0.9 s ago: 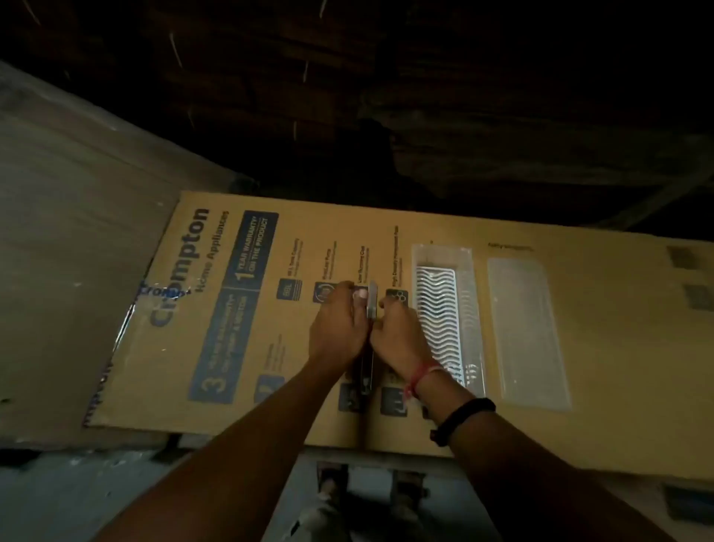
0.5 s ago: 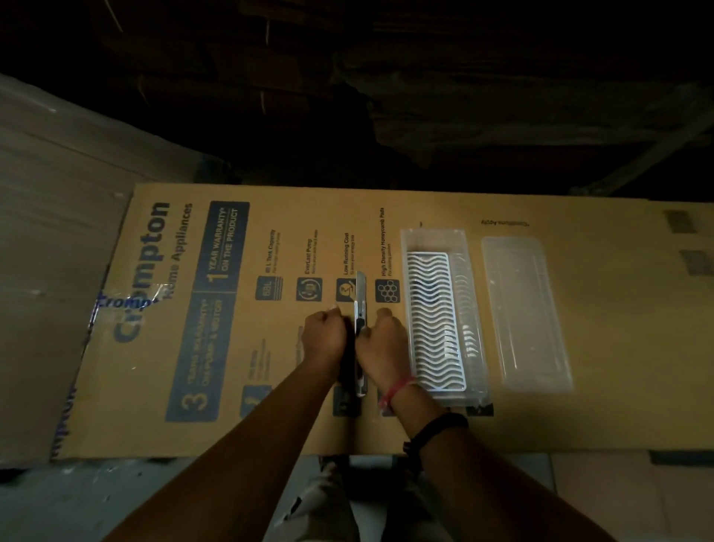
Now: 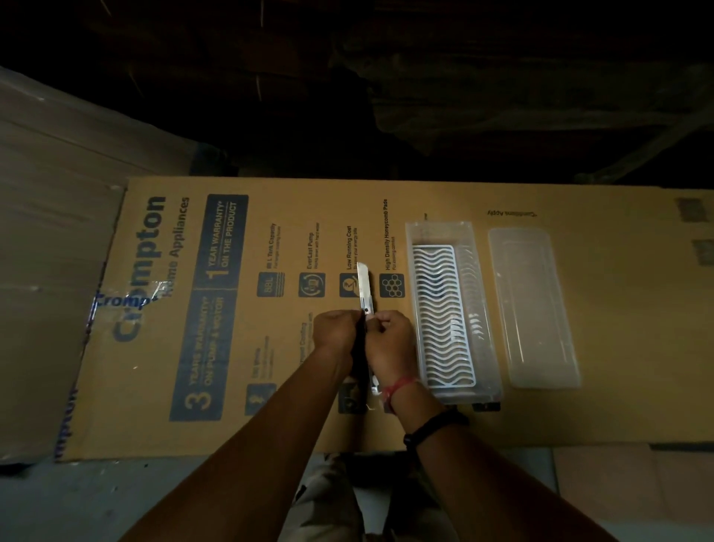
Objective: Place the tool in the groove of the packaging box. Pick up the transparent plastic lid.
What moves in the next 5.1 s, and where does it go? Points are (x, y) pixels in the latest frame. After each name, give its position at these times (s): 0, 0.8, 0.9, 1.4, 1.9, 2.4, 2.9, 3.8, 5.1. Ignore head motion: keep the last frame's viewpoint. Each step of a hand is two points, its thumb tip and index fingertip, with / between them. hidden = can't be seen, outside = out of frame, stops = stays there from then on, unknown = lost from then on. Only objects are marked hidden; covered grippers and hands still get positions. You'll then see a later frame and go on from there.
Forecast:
silver and black utility knife: (369, 324) (396, 303) (402, 307) (442, 319) (450, 318) (447, 313) (440, 310) stops
transparent plastic lid: (533, 305) (533, 305) (533, 305) (533, 305) (533, 305) (533, 305) (533, 305) (535, 305) (459, 309)
left hand: (363, 316)/(366, 320) (389, 261)/(397, 279) (396, 261)/(403, 278) (447, 312)/(442, 307) (451, 313)/(448, 313) (439, 283)/(433, 268) (437, 285)/(434, 268) (449, 294)/(448, 280) (424, 286)/(429, 291)
right hand: (368, 316)/(362, 320) (403, 304)/(399, 297) (411, 319)/(408, 297) (452, 341)/(447, 309) (455, 333)/(453, 329) (456, 312)/(453, 316) (452, 306)/(447, 309) (499, 329)/(523, 300) (423, 330)/(456, 299)

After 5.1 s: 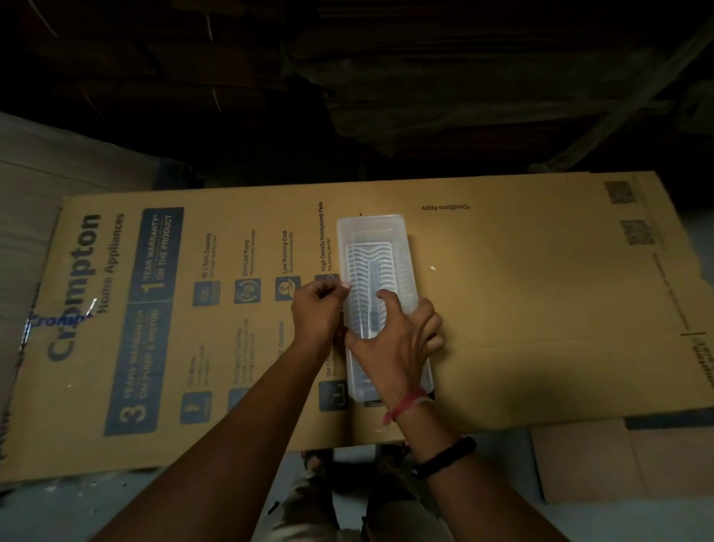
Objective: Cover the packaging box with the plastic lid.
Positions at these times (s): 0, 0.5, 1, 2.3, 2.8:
left hand: (348, 283)/(352, 289) (342, 281)/(342, 287) (339, 284)/(341, 296) (335, 205)/(330, 214) (362, 271)/(341, 243)
right hand: (345, 327)/(379, 294) (352, 329)/(382, 288) (406, 322)/(408, 342) (400, 215)/(414, 211) (383, 286)/(396, 248)

